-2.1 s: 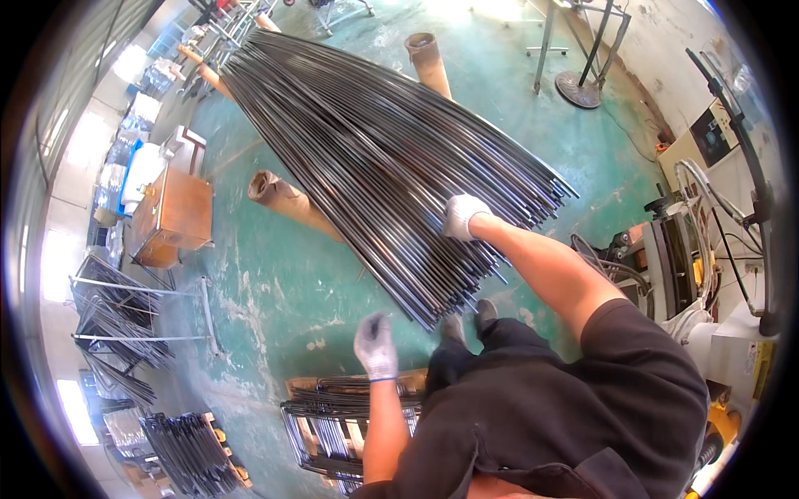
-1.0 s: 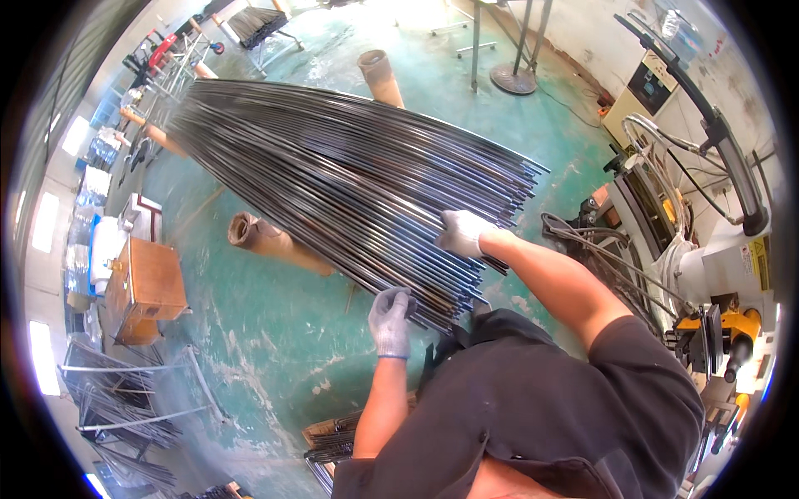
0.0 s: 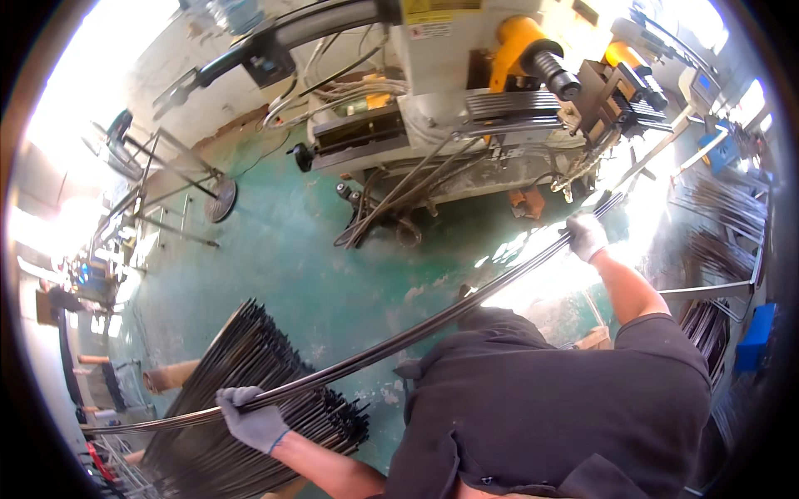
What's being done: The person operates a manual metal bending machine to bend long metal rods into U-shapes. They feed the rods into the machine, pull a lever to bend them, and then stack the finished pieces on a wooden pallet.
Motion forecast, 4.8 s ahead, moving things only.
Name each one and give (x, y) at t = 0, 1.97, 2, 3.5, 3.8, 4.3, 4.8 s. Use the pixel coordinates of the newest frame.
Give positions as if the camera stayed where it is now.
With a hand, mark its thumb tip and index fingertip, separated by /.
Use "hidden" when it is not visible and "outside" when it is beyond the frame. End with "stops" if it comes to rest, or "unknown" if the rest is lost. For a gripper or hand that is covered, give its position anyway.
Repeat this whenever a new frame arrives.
bundle of long black metal rods: (368, 357) (494, 154) (504, 154) (551, 137) (571, 133) (547, 158) (531, 115)
left hand: (217, 398)/(222, 395) (344, 140)/(357, 141) (346, 138)/(360, 138) (313, 148)/(324, 145) (350, 133)/(358, 135) (294, 167)/(307, 157) (198, 218)/(205, 204)
right hand: (569, 231)/(573, 231) (575, 108)/(573, 116) (579, 108)/(576, 114) (590, 104)/(586, 109) (570, 102)/(566, 111) (623, 123)/(611, 119) (584, 233)/(575, 237)

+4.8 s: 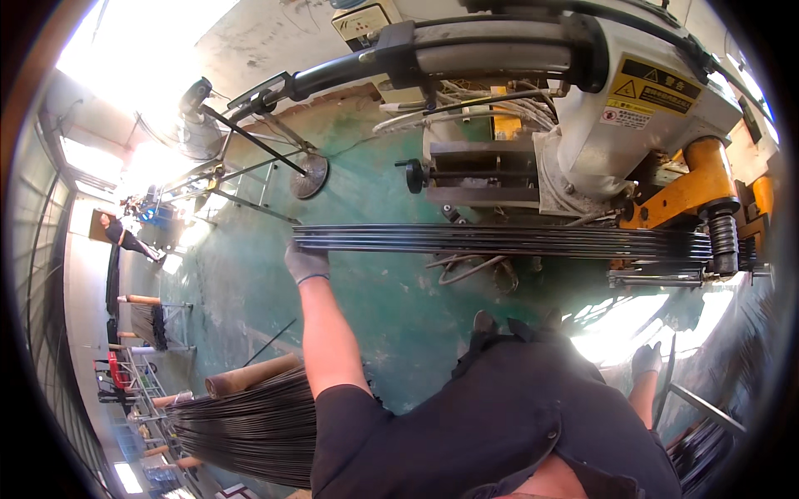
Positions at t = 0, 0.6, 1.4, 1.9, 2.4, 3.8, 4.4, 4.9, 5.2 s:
bundle of long black metal rods: (674, 246) (670, 246) (655, 292) (665, 251) (673, 233) (687, 225) (682, 223) stops
left hand: (288, 238)/(298, 224) (282, 230)/(300, 222) (502, 292)/(515, 290) (542, 259)/(544, 254) (476, 247)/(512, 239) unknown
right hand: (661, 340)/(652, 340) (645, 330)/(636, 337) (656, 311)/(653, 319) (648, 349)/(643, 356) (667, 318)/(663, 323) (728, 222)/(723, 216) stops

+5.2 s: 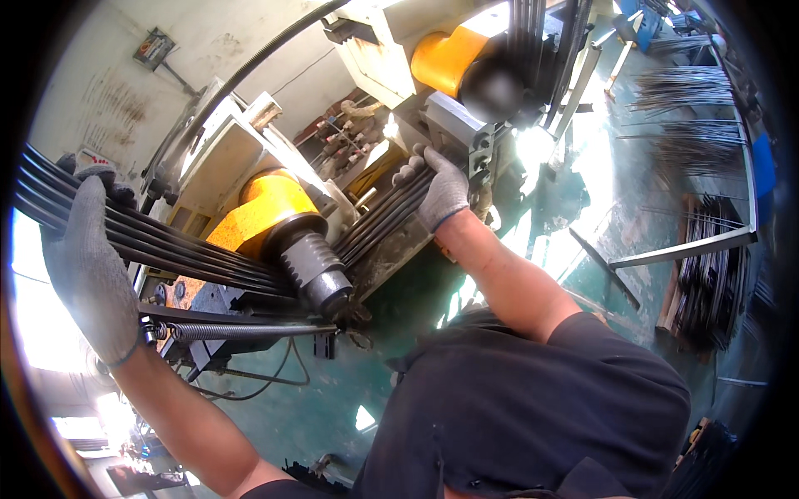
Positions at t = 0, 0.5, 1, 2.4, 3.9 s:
bundle of long black metal rods: (392, 208) (390, 214) (395, 219) (432, 241) (421, 449)
left hand: (92, 182)/(84, 164) (46, 178)/(55, 153) (98, 245)/(100, 223) (90, 339)/(95, 308) (589, 408)/(587, 409)
right hand: (429, 149)/(420, 151) (429, 149)/(421, 150) (429, 161)/(424, 165) (451, 185)/(444, 197) (447, 486)/(447, 479)

